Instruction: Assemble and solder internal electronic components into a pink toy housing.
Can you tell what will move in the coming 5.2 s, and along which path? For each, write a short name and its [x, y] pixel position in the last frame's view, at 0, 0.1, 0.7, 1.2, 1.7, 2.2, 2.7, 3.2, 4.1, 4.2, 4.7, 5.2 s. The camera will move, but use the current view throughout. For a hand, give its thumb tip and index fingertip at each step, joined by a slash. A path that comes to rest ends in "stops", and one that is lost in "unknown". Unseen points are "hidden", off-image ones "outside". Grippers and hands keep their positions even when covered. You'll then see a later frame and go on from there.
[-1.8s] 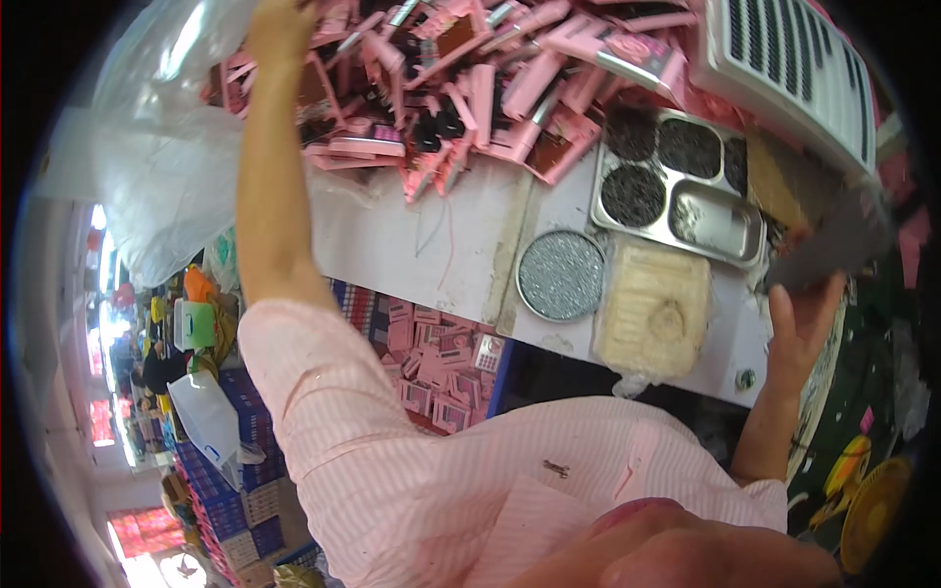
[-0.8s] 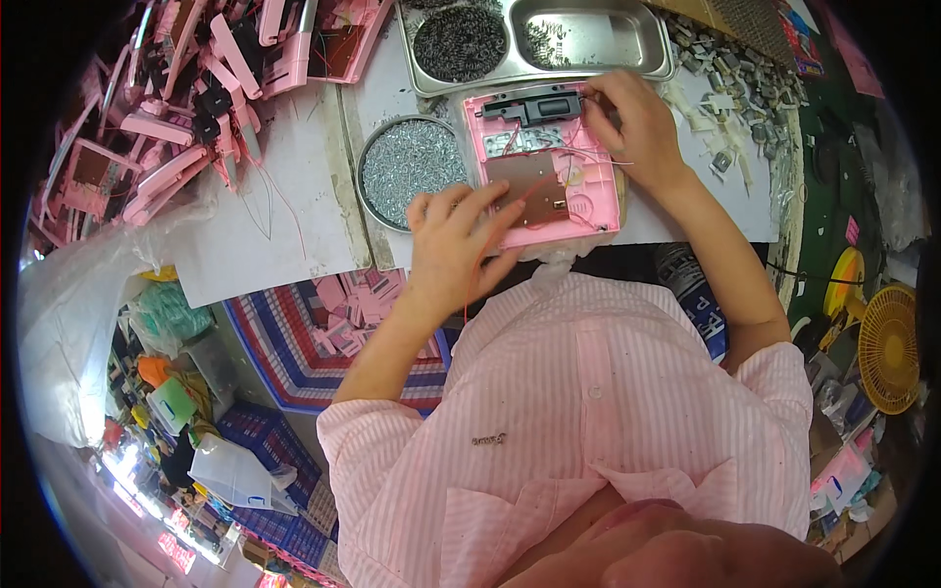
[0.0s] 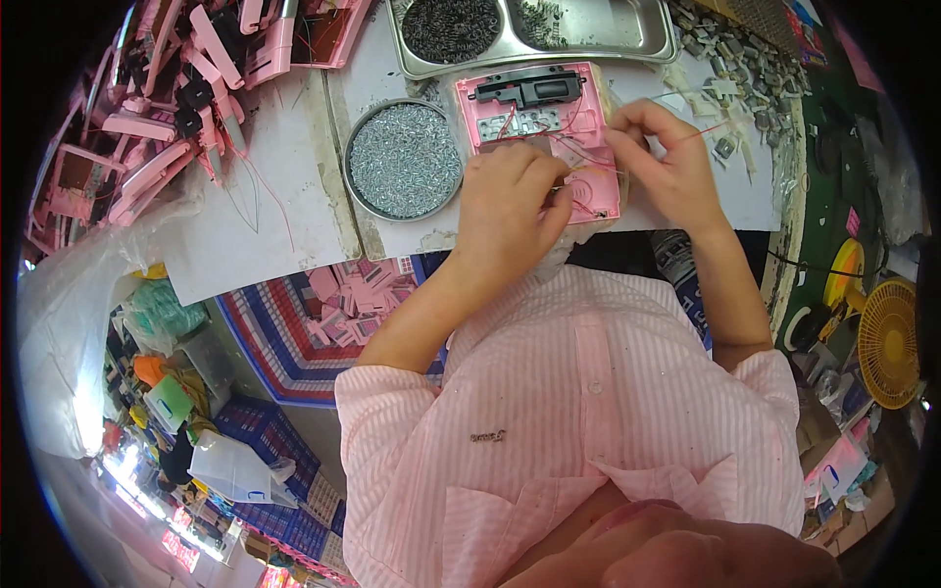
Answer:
left hand: [563, 191]/[564, 175] [575, 184]/[571, 166] [567, 267]/[583, 244] [520, 233]/[521, 221] [509, 271]/[504, 268] [507, 245]/[503, 228] [508, 248]/[512, 229] [513, 243]/[522, 226] [509, 246]/[521, 227] [509, 246]/[522, 226] [535, 9]/[532, 7] [524, 4]/outside
right hand: [608, 138]/[609, 133] [636, 159]/[635, 154] [594, 278]/[586, 213] [576, 259]/[561, 214] [523, 245]/[522, 229] [630, 128]/[635, 113] unknown

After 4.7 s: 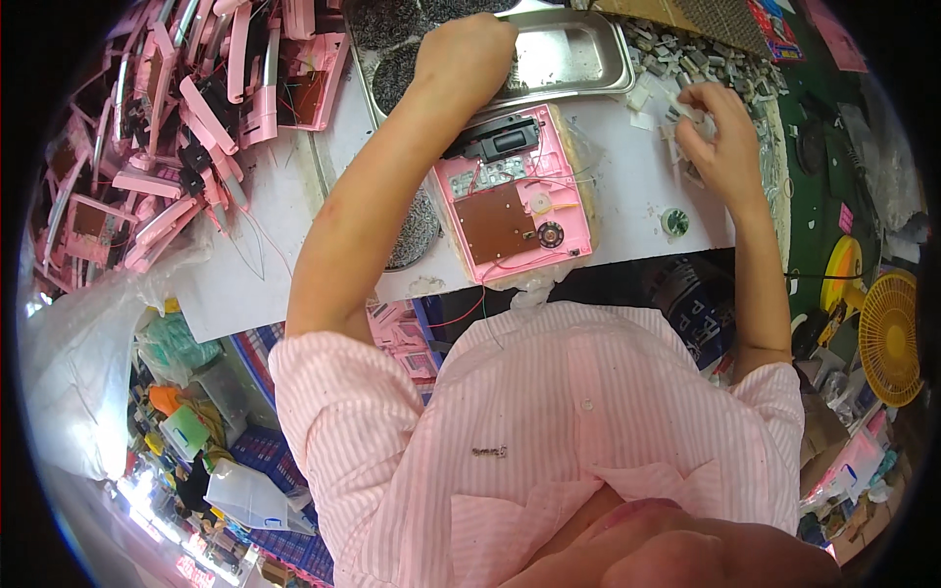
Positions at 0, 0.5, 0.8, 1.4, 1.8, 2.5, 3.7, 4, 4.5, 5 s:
white plastic latch: hidden [682, 131] [657, 168] [590, 239] [608, 212] [563, 202] stops
small metal spring: hidden hidden [547, 97] [560, 238] [568, 207] [539, 204] hidden hidden hidden hidden
small silver motor: hidden hidden hidden hidden hidden hidden hidden hidden [670, 210] [766, 198]
left hand: [501, 51]/[499, 48] [493, 45]/[492, 37] [537, 109]/[541, 91] [536, 237]/[562, 234] [547, 218]/[542, 200] [535, 245]/[535, 234] [538, 248]/[543, 232] [542, 245]/[540, 228] [656, 208]/[662, 186] [671, 1]/outside
right hand: [687, 121]/[689, 100] [686, 144]/[686, 120] [668, 187]/[666, 155] [611, 253]/[600, 233] [621, 229]/[617, 201] [592, 216]/[579, 202] [678, 101]/[677, 82] [670, 84]/[678, 71] [674, 220]/[680, 203] [777, 228]/[746, 162]

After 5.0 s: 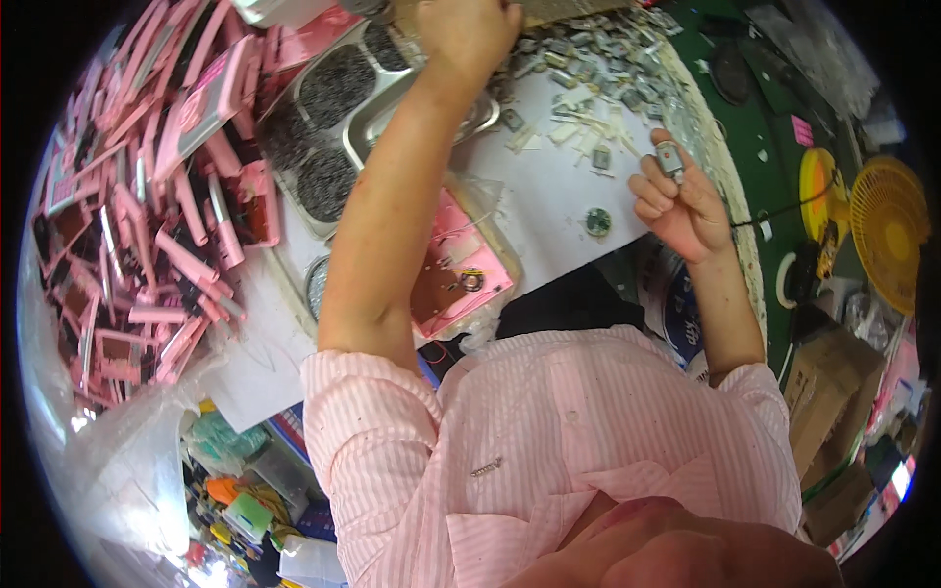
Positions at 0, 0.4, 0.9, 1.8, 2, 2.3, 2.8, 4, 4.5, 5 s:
small silver motor: [669, 159] [665, 198] [611, 212] [520, 273] [519, 273] [522, 286] [508, 301] [567, 195] [573, 202] [560, 213]
left hand: [513, 5]/[494, 7] outside [495, 225]/[494, 211] [512, 302]/[493, 277] [512, 302]/[492, 276] [502, 302]/[489, 294] [491, 309]/[484, 302] [455, 221]/[440, 221] [447, 219]/[436, 216] [448, 226]/[449, 215]
right hand: [690, 185]/[638, 131] [683, 216]/[629, 166] [624, 229]/[605, 196] [527, 296]/[498, 253] [527, 294]/[500, 252] [528, 300]/[510, 269] [520, 309]/[492, 296] [568, 212]/[552, 180] [576, 219]/[558, 186] [562, 229]/[546, 199]

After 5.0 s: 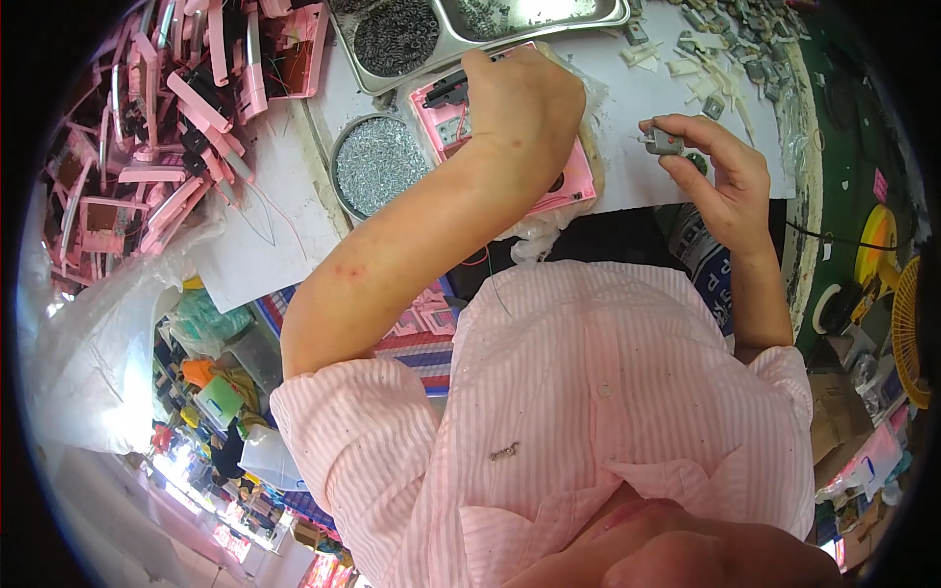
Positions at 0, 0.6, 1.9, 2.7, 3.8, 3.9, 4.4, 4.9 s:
small silver motor: [665, 143] [669, 142] [544, 101] hidden [536, 99] stops
black soldering iron: hidden hidden hidden hidden hidden hidden [898, 204] [659, 140]
left hand: [525, 117]/[530, 105] [517, 112]/[509, 111] [488, 139]/[485, 131] [491, 129]/[493, 103] [512, 133]/[511, 126] [512, 135]/[512, 127] [528, 116]/[518, 109] [539, 116]/[532, 105]
right hand: [664, 160]/[658, 122] [667, 162]/[663, 122] [562, 111]/[544, 88] [526, 119]/[517, 108] [712, 104]/[716, 87] [828, 123]/[836, 118] [908, 223]/[908, 223] [671, 157]/[680, 130]

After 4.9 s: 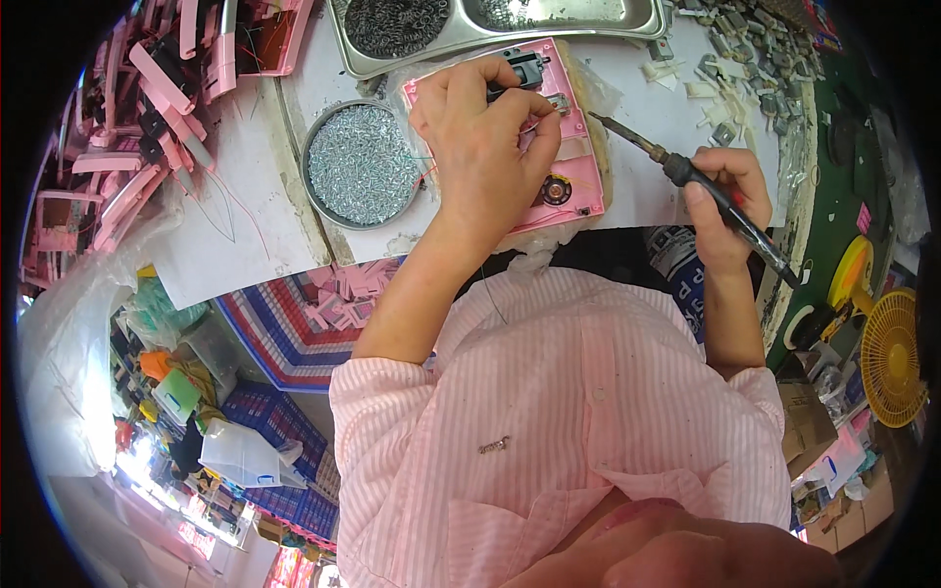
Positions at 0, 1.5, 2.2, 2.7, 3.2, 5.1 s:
black soldering iron: [703, 185] [668, 185] [694, 179] [720, 169] [689, 174] [693, 156]
left hand: [550, 122]/[545, 109] [551, 120]/[545, 109] [549, 119]/[542, 115] [550, 119]/[542, 107] [552, 111]/[543, 106] [498, 116]/[488, 108]
right hand: [683, 184]/[697, 158] [649, 185]/[663, 157] [678, 177]/[695, 147] [704, 166]/[722, 139] [666, 171]/[681, 140] [672, 143]/[688, 102]

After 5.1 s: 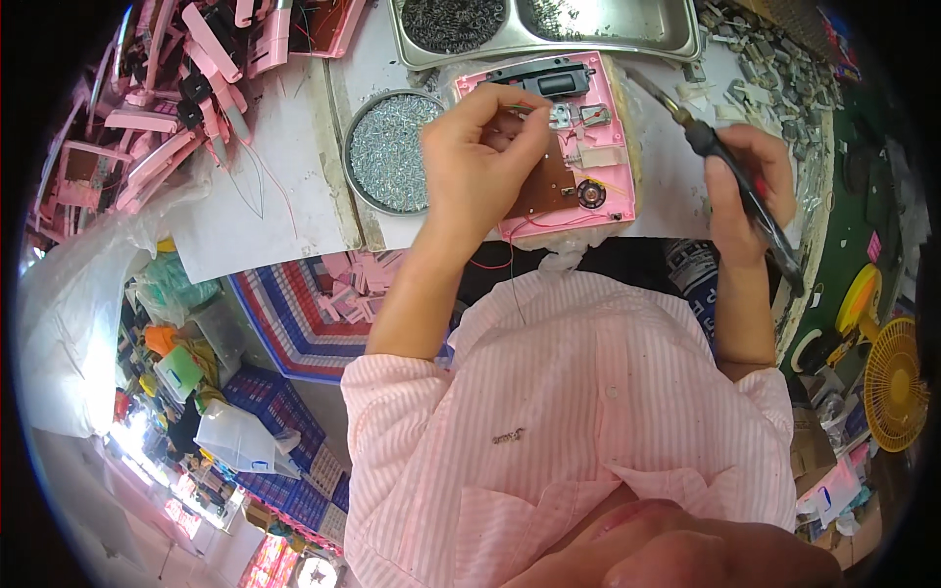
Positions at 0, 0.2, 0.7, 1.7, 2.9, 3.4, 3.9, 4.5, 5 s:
black soldering iron: [725, 165] [668, 122] [631, 112] [633, 119] [676, 175] [692, 156] [711, 161] [659, 175] [662, 171]
left hand: [543, 118]/[534, 109] [554, 118]/[548, 110] [566, 129]/[559, 110] [555, 124]/[556, 119] [536, 116]/[528, 114] [531, 112]/[523, 111] stops
right hand: [702, 157]/[718, 121] [626, 120]/[631, 70] [584, 118]/[579, 56] [589, 125]/[589, 69] [643, 167]/[651, 132] [661, 154]/[677, 118] [690, 159]/[706, 125] [632, 170]/[638, 136] [634, 167]/[640, 133]

